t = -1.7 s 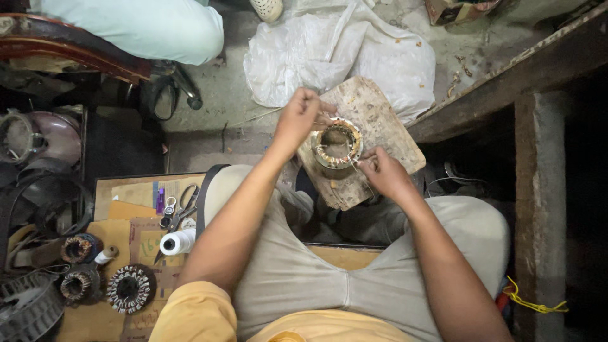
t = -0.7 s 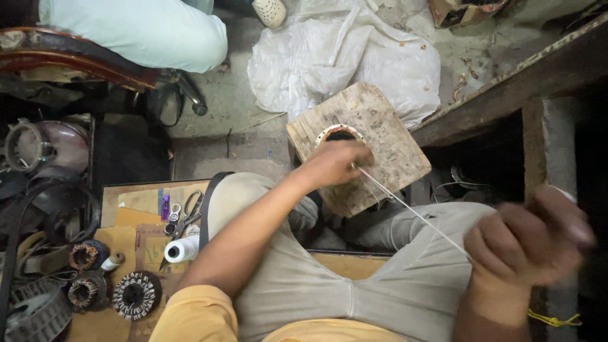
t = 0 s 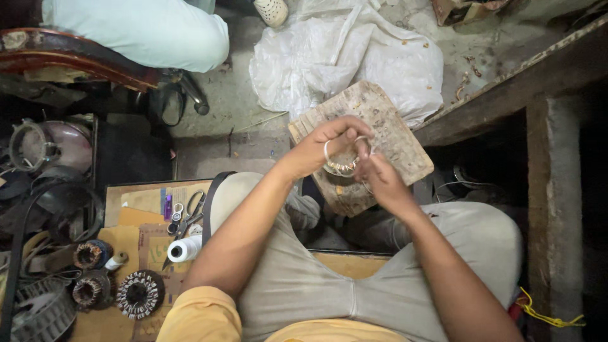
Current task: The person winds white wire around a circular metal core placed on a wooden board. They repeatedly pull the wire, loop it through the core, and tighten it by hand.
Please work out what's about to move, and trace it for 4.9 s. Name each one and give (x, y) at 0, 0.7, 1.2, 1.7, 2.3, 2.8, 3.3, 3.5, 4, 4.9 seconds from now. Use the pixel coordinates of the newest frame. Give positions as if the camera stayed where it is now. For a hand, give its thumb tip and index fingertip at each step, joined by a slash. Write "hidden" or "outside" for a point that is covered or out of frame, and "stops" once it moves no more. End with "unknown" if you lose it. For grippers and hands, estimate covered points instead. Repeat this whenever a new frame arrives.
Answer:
white binding wire: (359, 147) (426, 146) (447, 195) (364, 178) (367, 185) (368, 186) (365, 184) (365, 183) (368, 180) (365, 174)
thin copper lacing needle: hidden hidden hidden hidden (402, 148) (419, 142) (386, 145) (373, 147) (345, 127) hidden
left hand: (352, 132)/(368, 136) (363, 128)/(358, 93) (360, 170)/(372, 167) (380, 219)/(379, 217) (382, 147)/(384, 118) (372, 141)/(368, 137) (374, 153)/(369, 138) (376, 149)/(368, 134) (373, 150)/(369, 145) (345, 149)/(354, 146)
right hand: (366, 159)/(359, 168) (568, 183)/(526, 215) (493, 192)/(477, 211) (473, 149)/(463, 151) (414, 151)/(393, 153) (430, 143)/(414, 145) (387, 160)/(392, 143) (379, 155)/(384, 146) (383, 154)/(390, 150) (376, 169)/(382, 167)

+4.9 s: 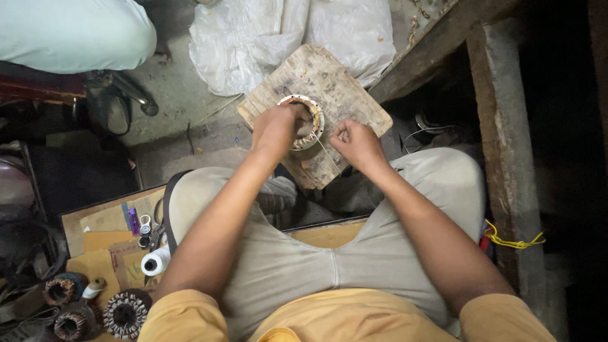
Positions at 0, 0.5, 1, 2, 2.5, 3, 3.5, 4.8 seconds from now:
white binding wire: (322, 145) (320, 140) (326, 150) (321, 150) (390, 185) (370, 135) (420, 137) (325, 164)
left hand: (296, 124)/(304, 119) (298, 126)/(307, 125) (300, 127)/(307, 128) (292, 94)/(297, 96) (313, 128)/(310, 123) (341, 153)/(358, 141) (324, 128)/(325, 115) (346, 205)/(344, 200)
right hand: (332, 138)/(338, 135) (325, 140)/(330, 138) (323, 139)/(326, 137) (341, 124)/(331, 123) (540, 143)/(519, 164) (328, 135)/(325, 119) (574, 114)/(549, 150) (387, 106)/(376, 106)

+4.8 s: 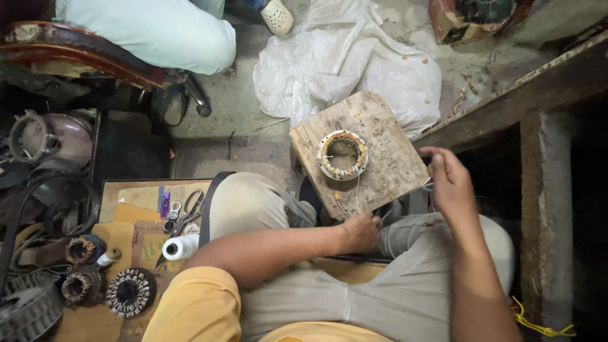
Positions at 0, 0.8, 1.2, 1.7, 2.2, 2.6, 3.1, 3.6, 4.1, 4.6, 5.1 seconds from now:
white binding wire: (358, 197) (366, 184) (367, 184) (365, 185) (367, 187) (366, 175) (403, 174) (446, 197) (386, 198) (418, 223) (378, 179)
left hand: (367, 242)/(365, 237) (351, 149)/(358, 145) (347, 154)/(355, 152) (348, 159)/(355, 155) (350, 152)/(353, 150) (368, 125)/(368, 121) (379, 165)/(385, 133) (367, 161)/(370, 151) (368, 145)/(372, 143) (432, 285)/(469, 293) (404, 276)/(446, 268)
right hand: (435, 156)/(423, 154) (391, 171)/(387, 178) (385, 176)/(381, 183) (383, 175)/(384, 172) (372, 174)/(379, 170) (372, 171)/(385, 142) (469, 166)/(464, 167) (509, 184)/(502, 179) (468, 177)/(463, 167) (419, 165)/(415, 149) (377, 181)/(384, 176)

